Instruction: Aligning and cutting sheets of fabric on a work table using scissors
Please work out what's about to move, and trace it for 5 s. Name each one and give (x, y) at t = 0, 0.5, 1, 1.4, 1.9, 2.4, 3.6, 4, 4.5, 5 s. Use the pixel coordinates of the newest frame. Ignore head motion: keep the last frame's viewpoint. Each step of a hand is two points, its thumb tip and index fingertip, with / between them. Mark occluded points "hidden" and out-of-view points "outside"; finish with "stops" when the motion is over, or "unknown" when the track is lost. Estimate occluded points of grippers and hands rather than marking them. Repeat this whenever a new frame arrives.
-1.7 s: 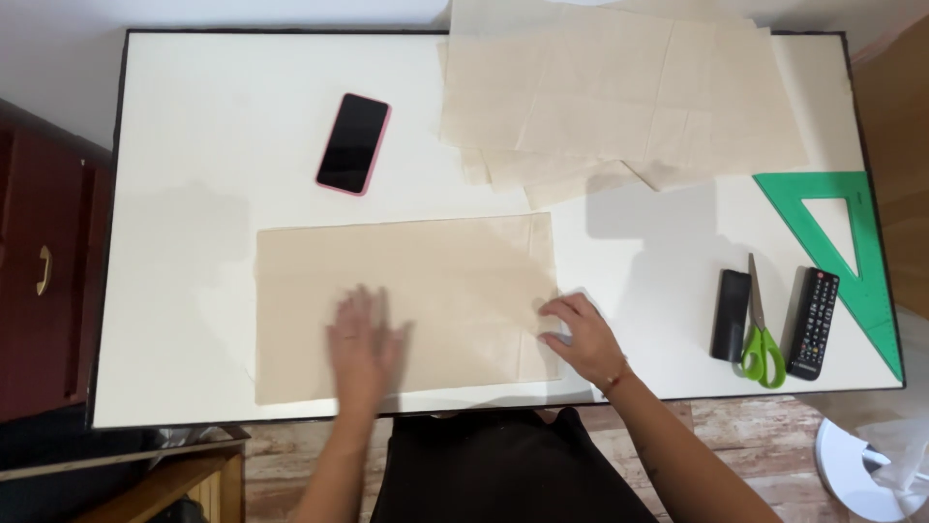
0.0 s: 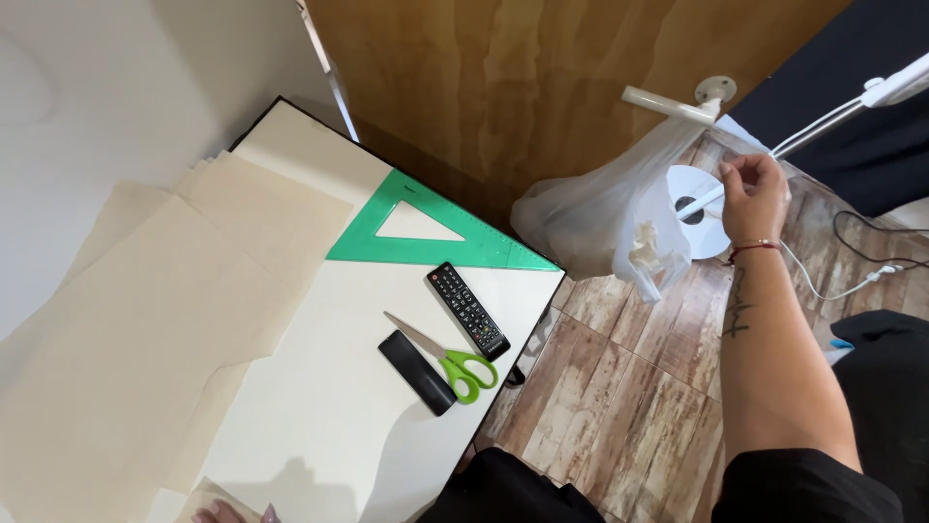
beige fabric sheet: (131, 356) (131, 356) (131, 356) (131, 356) (125, 358) outside outside outside outside outside
right hand: (728, 165)/(732, 169) (690, 183)/(694, 185) (558, 169)/(549, 176) (283, 280)/(273, 268) (197, 280)/(238, 269) outside outside outside outside outside

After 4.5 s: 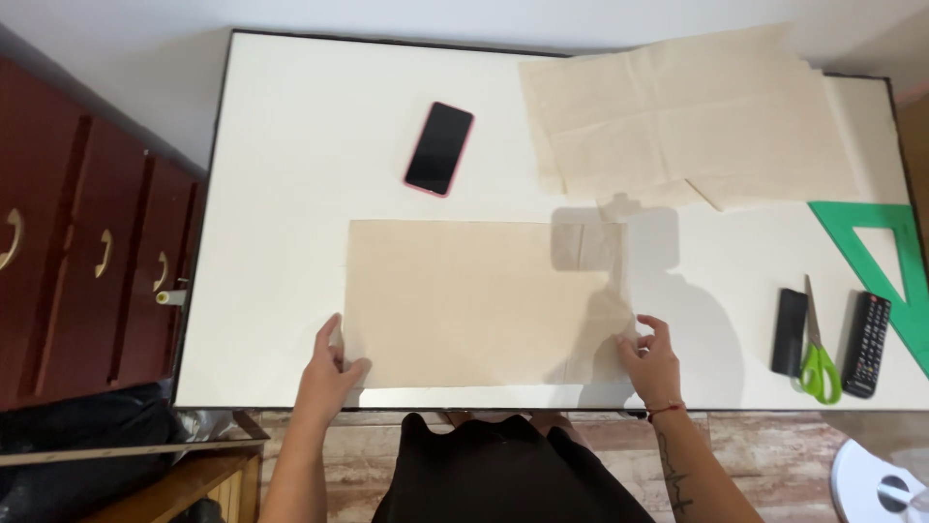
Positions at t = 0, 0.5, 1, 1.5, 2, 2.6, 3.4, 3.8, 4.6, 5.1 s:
beige fabric sheet: (679, 123) (679, 123) (679, 123) (726, 103) (911, 57) hidden (539, 347) (519, 308) (483, 310) (483, 313)
left hand: (363, 366)/(335, 323) (362, 362)/(326, 322) (503, 330)/(473, 292) (529, 322)/(498, 292) (525, 327)/(496, 291) (495, 320)/(490, 278) (450, 297)/(425, 281) (386, 284)/(374, 242) (385, 319)/(358, 293) (376, 322)/(353, 302)
right hand: (619, 341)/(639, 322) (621, 354)/(640, 322) (764, 182)/(769, 177) (767, 144)/(772, 151) (829, 79)/(813, 72) outside (660, 375)/(643, 355) (704, 332)/(700, 346) (616, 365)/(626, 366) (618, 363)/(644, 361)

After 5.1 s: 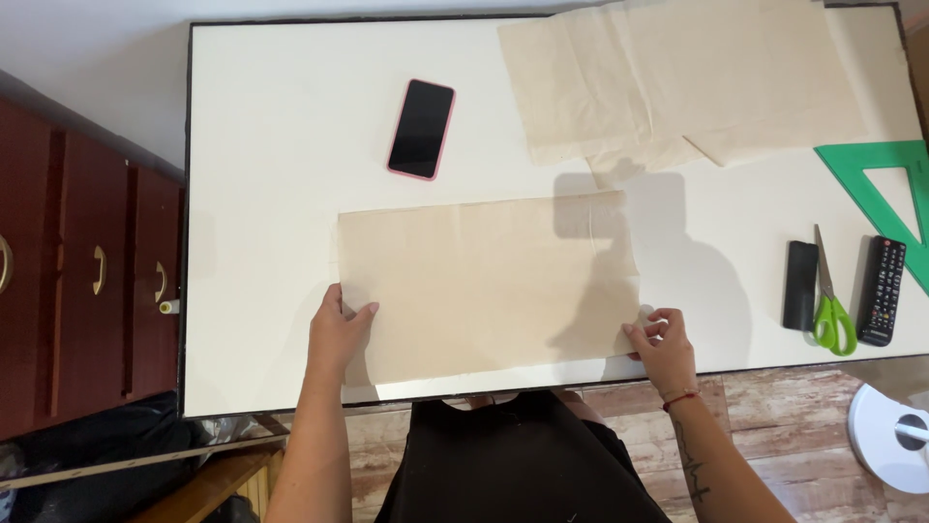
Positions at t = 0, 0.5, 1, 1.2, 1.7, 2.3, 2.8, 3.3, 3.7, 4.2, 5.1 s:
left hand: (379, 307)/(353, 289) (349, 253)/(339, 248) (347, 257)/(342, 253) (348, 260)/(341, 255) (481, 268)/(464, 232) (528, 277)/(499, 240) (525, 273)/(499, 239) (529, 273)/(501, 239) (520, 278)/(498, 245) (412, 285)/(373, 265) (367, 263)/(345, 224)
right hand: (628, 326)/(654, 321) (616, 242)/(631, 229) (624, 235)/(615, 209) (623, 236)/(615, 209) (522, 278)/(523, 235) (600, 249)/(595, 213) (688, 245)/(726, 201) (688, 251)/(704, 205) (649, 342)/(624, 304) (652, 329)/(632, 300) (640, 325)/(620, 302)

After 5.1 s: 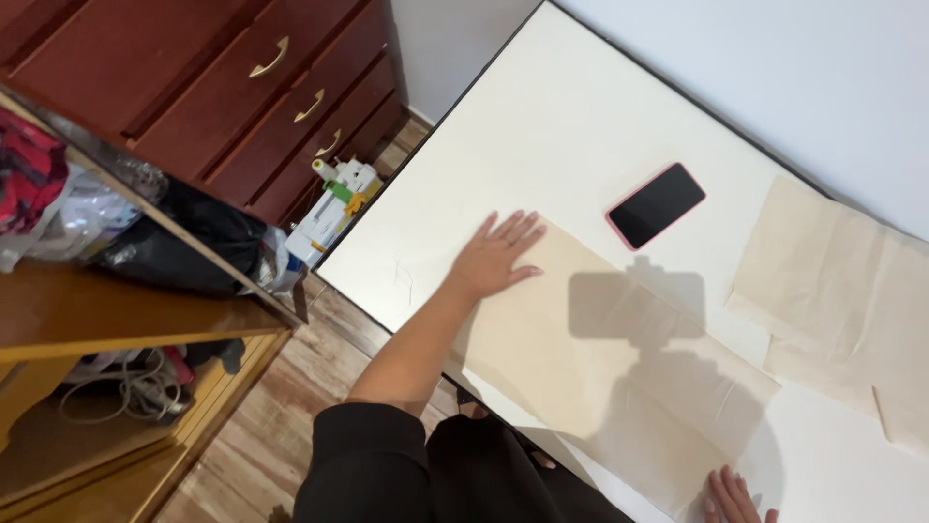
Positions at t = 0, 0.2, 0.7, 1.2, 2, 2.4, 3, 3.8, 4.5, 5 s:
beige fabric sheet: (849, 298) (849, 298) (849, 298) (849, 298) (849, 298) (849, 298) (819, 309) (700, 363) (631, 385) (617, 379)
left hand: (542, 268)/(545, 224) (496, 226)/(494, 186) (450, 342)/(473, 303) (425, 250)/(418, 207) (494, 306)/(489, 267) (546, 375)/(543, 335) (606, 411)/(611, 387) (583, 335)/(600, 331) (534, 338)/(535, 316) (557, 307)/(545, 271)
right hand: (711, 504)/(709, 470) (709, 501)/(712, 472) (702, 489)/(705, 462) (719, 503)/(718, 479) (778, 511)/(782, 485) outside outside outside outside/(729, 519) (730, 492)/(728, 492)

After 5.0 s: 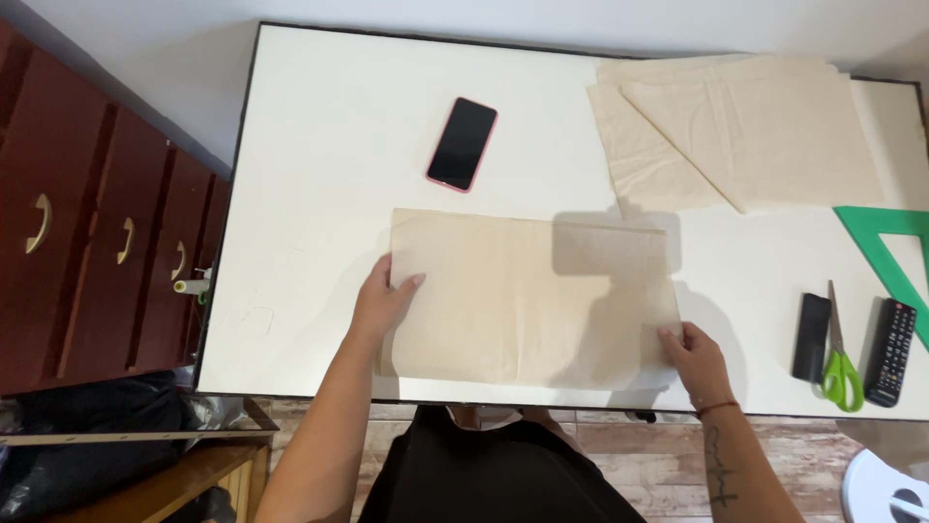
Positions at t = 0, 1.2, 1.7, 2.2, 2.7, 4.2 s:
beige fabric sheet: (748, 138) (748, 138) (748, 138) (748, 138) (748, 138) (762, 121)
left hand: (424, 280)/(403, 257) (402, 349)/(378, 314) (472, 346)/(458, 305) (468, 345)/(454, 305) (544, 307)/(538, 265) (507, 285)/(491, 243)
right hand: (662, 331)/(666, 332) (664, 373)/(687, 362) (613, 363)/(620, 352) (722, 320)/(733, 314) (551, 304)/(560, 261) (755, 203)/(750, 188)

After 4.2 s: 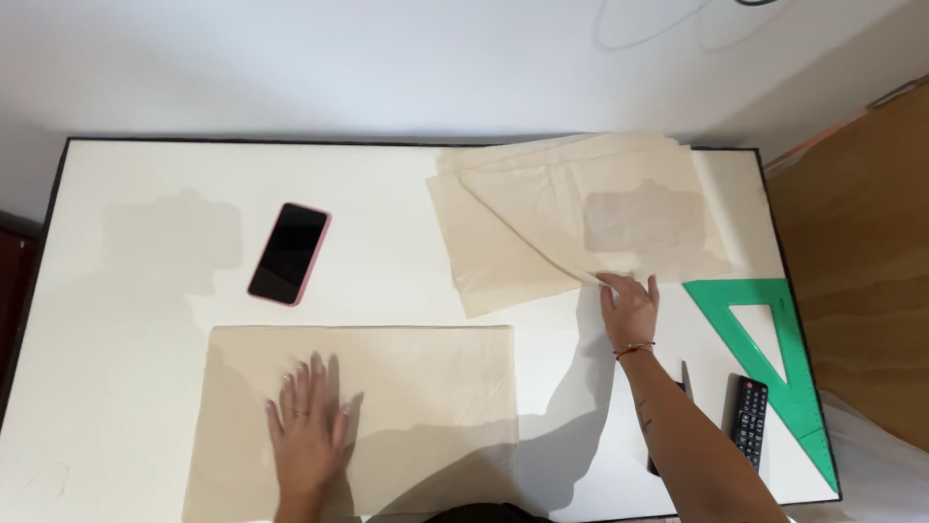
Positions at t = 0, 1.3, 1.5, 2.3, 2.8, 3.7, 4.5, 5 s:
beige fabric sheet: (588, 214) outside (268, 515) (343, 432) (349, 431) stops
left hand: (341, 406)/(315, 366) outside/(131, 486) (67, 433)/(97, 398) (193, 518)/(209, 496) (191, 505)/(202, 485) (200, 494)/(215, 454) (270, 470)/(257, 423) (355, 462)/(335, 419)
right hand: (608, 285)/(601, 270) (496, 485)/(516, 459) (514, 418)/(527, 397) (533, 494)/(505, 477) (524, 516)/(493, 483) (537, 500)/(531, 452) (552, 438)/(583, 403) (646, 296)/(677, 274)

